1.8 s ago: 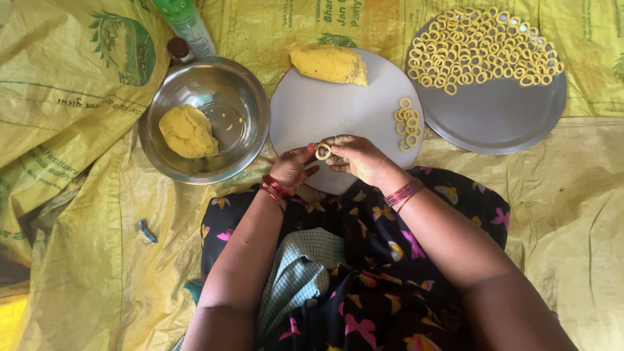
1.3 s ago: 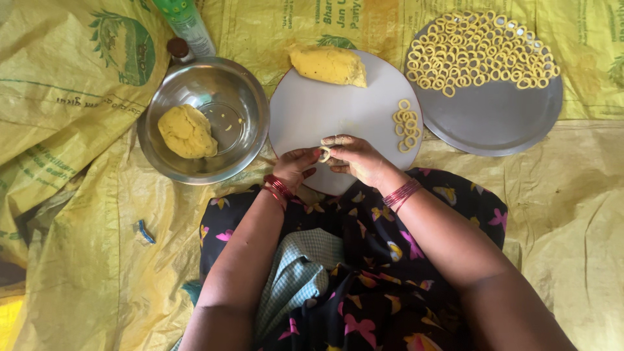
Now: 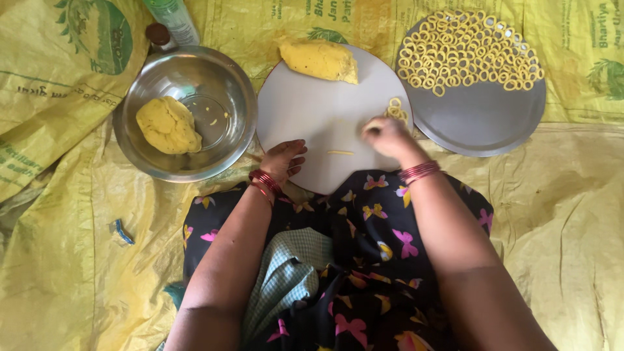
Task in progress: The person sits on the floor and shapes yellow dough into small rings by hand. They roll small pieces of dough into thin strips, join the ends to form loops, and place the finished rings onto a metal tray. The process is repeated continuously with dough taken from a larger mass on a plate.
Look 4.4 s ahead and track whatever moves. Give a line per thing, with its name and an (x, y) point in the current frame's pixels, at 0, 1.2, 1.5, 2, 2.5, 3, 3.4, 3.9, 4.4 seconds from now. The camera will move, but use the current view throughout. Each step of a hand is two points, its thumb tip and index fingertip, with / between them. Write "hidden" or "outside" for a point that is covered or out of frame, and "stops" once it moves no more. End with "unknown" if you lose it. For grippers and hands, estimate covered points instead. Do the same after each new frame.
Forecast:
thin yellow dough strip / loop: (340, 152) (333, 146) (331, 148) (328, 150) (325, 153) (325, 155) (326, 157) (326, 159) hidden
right hand: (365, 134)/(365, 130) (310, 175)/(330, 141) (313, 159)/(333, 127) (304, 163)/(323, 131) (300, 184)/(316, 152) (301, 188)/(315, 156) (300, 181)/(313, 148) (302, 201)/(315, 171) (304, 175)/(313, 143)

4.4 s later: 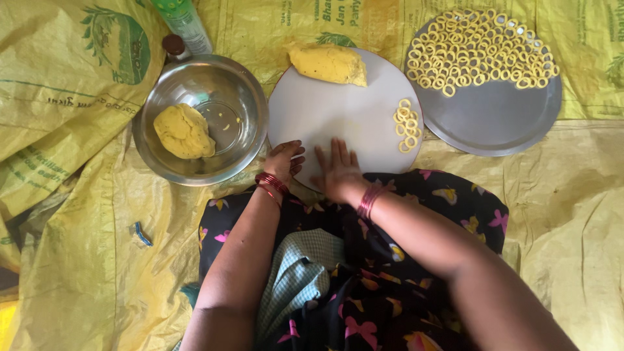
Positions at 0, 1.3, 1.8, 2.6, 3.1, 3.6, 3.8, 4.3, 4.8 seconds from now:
thin yellow dough strip / loop: hidden (334, 161) (331, 157) (336, 159) (322, 150) (325, 151) (327, 151) (323, 152) (328, 160)
left hand: (297, 143)/(299, 143) (317, 168)/(317, 161) (320, 166)/(316, 161) (328, 175)/(335, 173) (320, 155)/(323, 152) (326, 159)/(324, 153) (329, 161)/(326, 153) (323, 157)/(321, 154) (321, 155)/(326, 157)
right hand: (311, 178)/(319, 146) (353, 161)/(355, 151) (343, 159)/(346, 154) (351, 154)/(347, 150) (338, 158)/(339, 155) (333, 159)/(335, 148) (338, 157)/(339, 146) (352, 153)/(345, 144) (358, 148)/(351, 140)

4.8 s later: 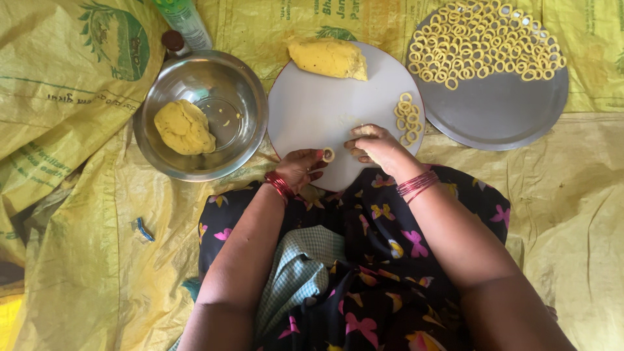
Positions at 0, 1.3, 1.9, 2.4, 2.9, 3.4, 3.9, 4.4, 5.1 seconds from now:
thin yellow dough strip / loop: (328, 155) (328, 152) (325, 155) (326, 155) (367, 120) hidden hidden hidden hidden
large yellow dough log: (329, 59) (329, 59) (329, 59) (329, 59) (329, 59) (329, 59) (329, 59) (329, 59) (316, 74)
left hand: (320, 151)/(326, 152) (318, 147)/(322, 150) (318, 147)/(323, 153) (320, 148)/(324, 155) (317, 143)/(320, 144) (299, 141)/(304, 141) (302, 82)/(310, 81) (286, 93)/(292, 91) (327, 117)/(317, 76)
right hand: (358, 143)/(351, 135) (336, 153)/(334, 151) (335, 147)/(331, 149) (334, 150)/(333, 153) (372, 124)/(373, 122) (416, 105)/(419, 108) (412, 113)/(414, 116) (382, 115)/(389, 98) (364, 89)/(343, 59)

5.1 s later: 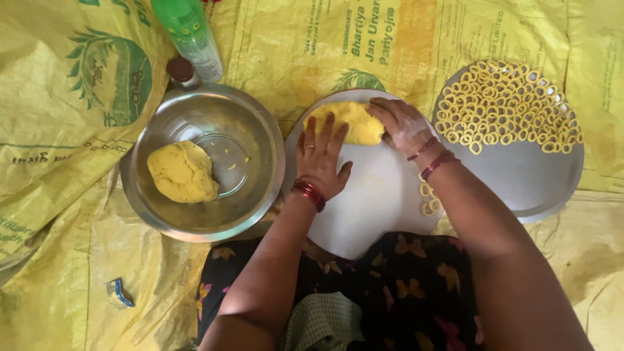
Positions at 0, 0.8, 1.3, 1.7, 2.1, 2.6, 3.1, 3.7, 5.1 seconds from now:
left hand: (348, 165)/(344, 124) (344, 174)/(345, 131) (344, 171)/(343, 129) (346, 163)/(341, 135) (341, 147)/(335, 120) (309, 136)/(291, 107) (315, 131)/(298, 110) (321, 135)/(312, 115) (302, 167)/(291, 151)
right hand: (385, 137)/(370, 106) (379, 141)/(386, 124) (350, 201)/(363, 181) (363, 197)/(365, 186) (363, 181)/(366, 165) (348, 140)/(341, 98) (358, 121)/(345, 75) (360, 153)/(360, 150) (330, 214)/(341, 178)

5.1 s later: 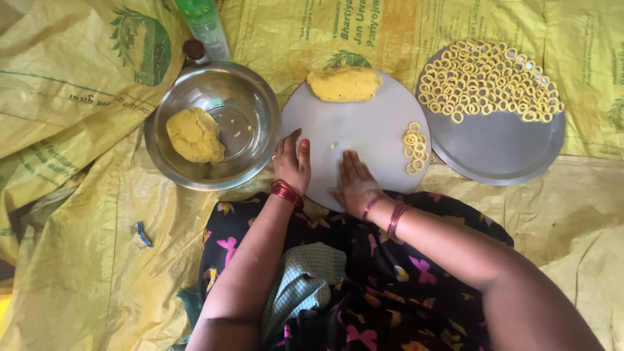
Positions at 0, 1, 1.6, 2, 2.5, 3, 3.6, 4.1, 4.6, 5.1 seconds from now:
small yellow dough piece: hidden hidden (346, 160) (362, 163) (354, 169) (366, 157) (355, 177) (351, 189) stops
left hand: (305, 140)/(298, 129) (300, 144)/(294, 131) (297, 147)/(292, 136) (303, 141)/(301, 131) (297, 136)/(295, 127) (299, 139)/(292, 123) (304, 149)/(298, 135) (304, 157)/(301, 143) (306, 163)/(305, 148) (307, 166)/(306, 150)
right hand: (332, 191)/(343, 159) (339, 140)/(369, 124) (344, 161)/(351, 154) (364, 163)/(370, 156) (352, 169)/(357, 166) (370, 135)/(389, 117) (338, 182)/(364, 155) (403, 144)/(377, 159) (411, 161)/(407, 174) (389, 166)/(387, 165)

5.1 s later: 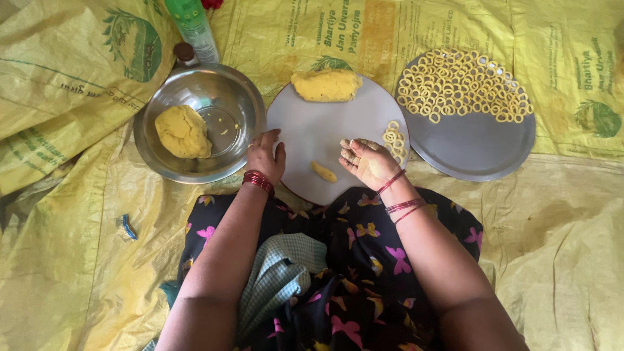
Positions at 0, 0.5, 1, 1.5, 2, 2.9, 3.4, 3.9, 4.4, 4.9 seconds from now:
left hand: (279, 146)/(279, 131) (280, 146)/(278, 131) (280, 144)/(278, 130) (270, 136)/(276, 131) (229, 125)/(234, 129) (272, 163)/(261, 160) (272, 160)/(266, 156) (277, 158)/(275, 151) (276, 155)/(274, 149) (275, 153)/(275, 146)
right hand: (356, 144)/(355, 144) (354, 149)/(352, 140) (362, 135)/(361, 136) (377, 129)/(364, 143) (373, 132)/(357, 143) (373, 130)/(356, 140) (358, 138)/(347, 140) (349, 142)/(350, 144) (348, 144)/(342, 141) (362, 120)/(359, 139)

